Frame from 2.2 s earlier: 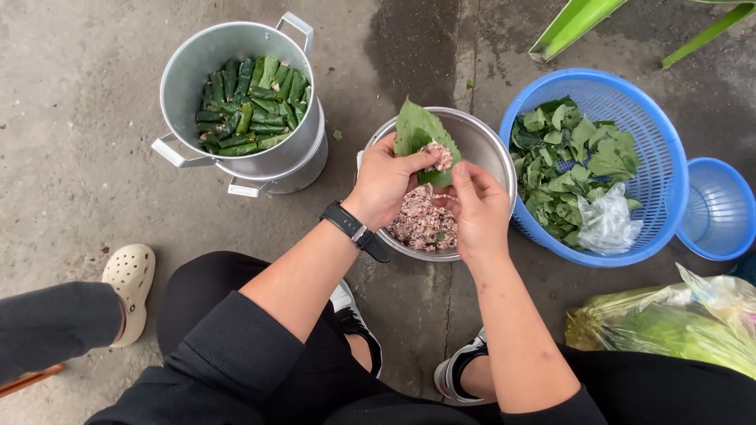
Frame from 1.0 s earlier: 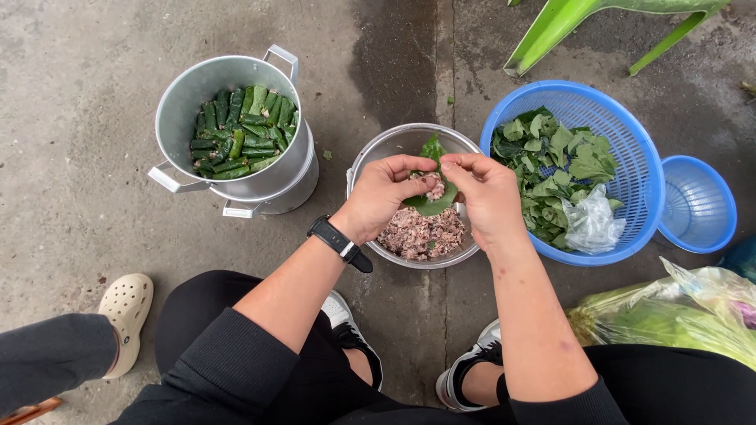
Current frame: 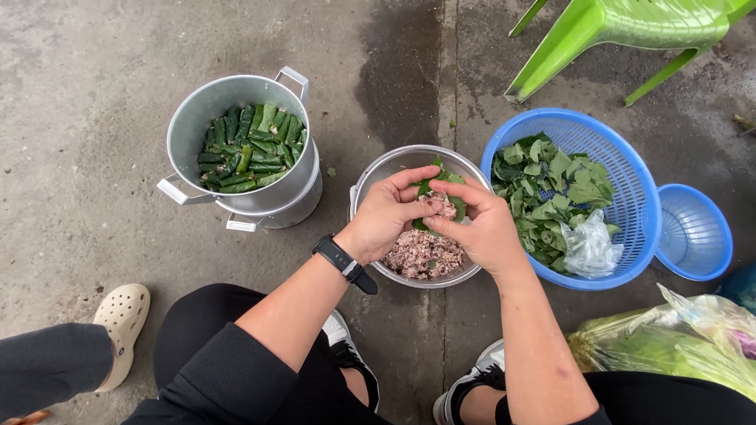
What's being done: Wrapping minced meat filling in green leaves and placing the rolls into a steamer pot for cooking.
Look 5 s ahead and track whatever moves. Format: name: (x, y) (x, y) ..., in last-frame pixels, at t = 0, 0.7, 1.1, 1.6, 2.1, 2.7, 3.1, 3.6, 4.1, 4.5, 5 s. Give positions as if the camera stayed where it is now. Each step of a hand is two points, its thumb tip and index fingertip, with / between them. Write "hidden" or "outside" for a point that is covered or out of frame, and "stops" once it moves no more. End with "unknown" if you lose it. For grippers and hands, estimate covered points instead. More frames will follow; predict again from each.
green leaf roll with minced meat filling: (441, 203) (433, 189) (431, 187) (432, 192) (411, 177) (448, 180) (443, 200) (433, 207) (429, 208) (435, 213) (435, 216)
left hand: (441, 203)/(437, 168) (438, 203)/(425, 155) (442, 201)/(432, 173) (444, 204)/(434, 183) (426, 182)/(414, 169) (428, 203)/(431, 186) (441, 214)/(437, 200) (454, 230)/(446, 208) (457, 225)/(443, 202) (449, 221)/(440, 197) (444, 220)/(440, 196)
right hand: (426, 223)/(435, 182) (425, 221)/(433, 192) (429, 225)/(442, 190) (424, 229)/(435, 197) (421, 192)/(425, 189) (456, 187)/(464, 181) (448, 211)/(450, 193) (441, 205)/(452, 169) (437, 208)/(440, 196) (444, 214)/(448, 196) (449, 219)/(456, 198)

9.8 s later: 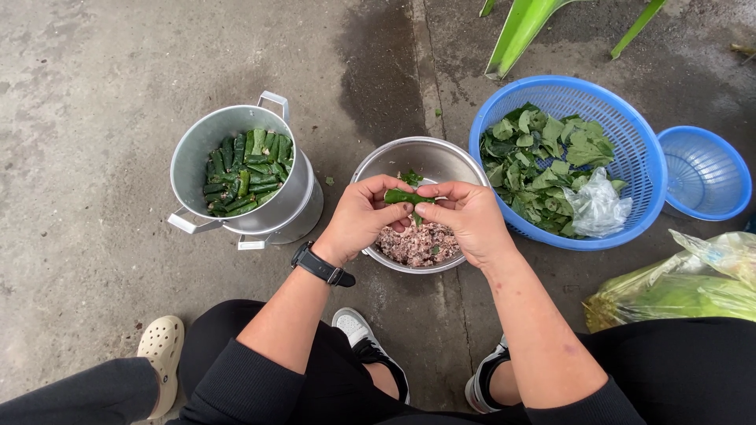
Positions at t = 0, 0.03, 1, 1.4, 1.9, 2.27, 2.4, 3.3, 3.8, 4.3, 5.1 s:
green leaf roll with minced meat filling: (408, 198) (405, 198) (408, 190) (411, 180) (400, 183) (407, 182) (408, 182) (416, 183) (406, 175) (204, 125) hidden
left hand: (412, 208)/(413, 189) (412, 208)/(413, 189) (414, 199)/(407, 175) (413, 193)/(412, 191) (407, 197)/(401, 187) (405, 201)/(401, 188) (404, 201)/(403, 188) (410, 200)/(407, 186) (397, 187)/(393, 171) (205, 135)/(199, 129) (201, 171)/(213, 172)
right hand: (415, 206)/(420, 189) (417, 201)/(420, 188) (423, 201)/(426, 188) (413, 200)/(426, 183) (406, 206)/(414, 194) (410, 204)/(418, 191) (412, 203)/(420, 190) (418, 198)/(426, 192) (415, 193)/(427, 177) (445, 174)/(449, 165) (444, 164)/(446, 157)

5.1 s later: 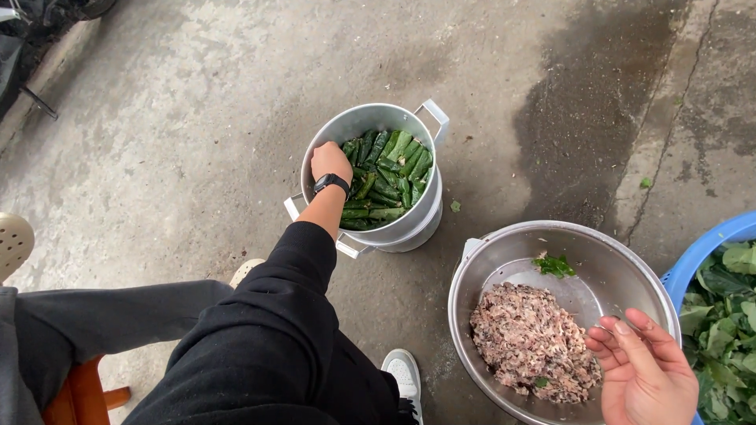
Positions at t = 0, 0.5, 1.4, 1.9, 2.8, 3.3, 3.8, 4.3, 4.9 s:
green leaf roll with minced meat filling: hidden hidden hidden hidden hidden (432, 177) outside outside outside
left hand: (330, 161)/(342, 166) (334, 159)/(341, 167) (333, 151)/(330, 153) (342, 158)/(351, 166) (342, 152)/(344, 150) (434, 174)/(417, 175) outside/(629, 414) outside outside
right hand: (617, 325)/(628, 315) (624, 329)/(634, 320) (627, 333)/(634, 323) (628, 334)/(634, 323) (642, 341)/(644, 331) (612, 354)/(617, 332) outside outside outside

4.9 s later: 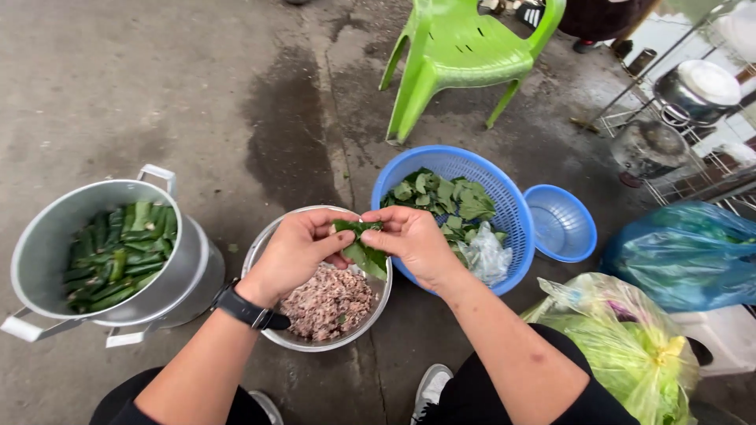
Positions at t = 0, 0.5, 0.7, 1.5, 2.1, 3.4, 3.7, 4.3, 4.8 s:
green leaf roll with minced meat filling: (360, 238) (370, 241) (376, 246) (364, 266) (364, 268) (359, 264) (356, 263) stops
left hand: (349, 236)/(355, 219) (358, 247)/(371, 226) (357, 250)/(371, 231) (348, 257)/(357, 247) (349, 269)/(360, 245) (355, 266)/(357, 245) (352, 263)/(354, 247) (358, 270)/(357, 243) (348, 269)/(352, 246)
right hand: (359, 237)/(360, 214) (370, 242)/(366, 224) (370, 248)/(368, 223) (362, 267)/(359, 242) (363, 270)/(362, 247) (362, 266)/(365, 238) (359, 268)/(362, 247) stops

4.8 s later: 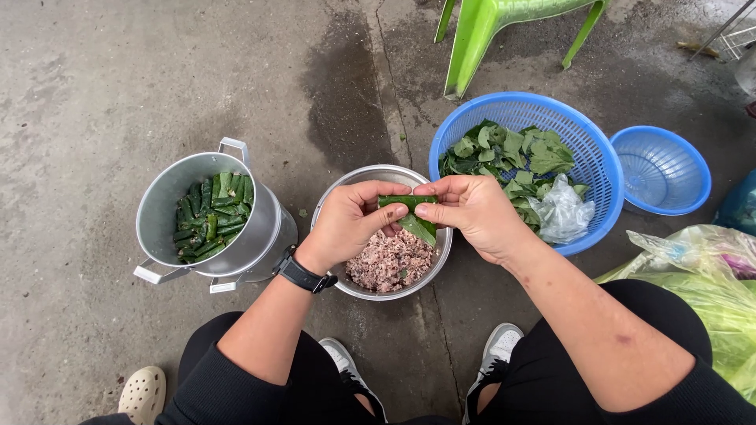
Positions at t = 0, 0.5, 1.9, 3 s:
left hand: (403, 210)/(407, 188) (402, 211)/(409, 193) (415, 221)/(412, 185) (417, 219)/(410, 207)

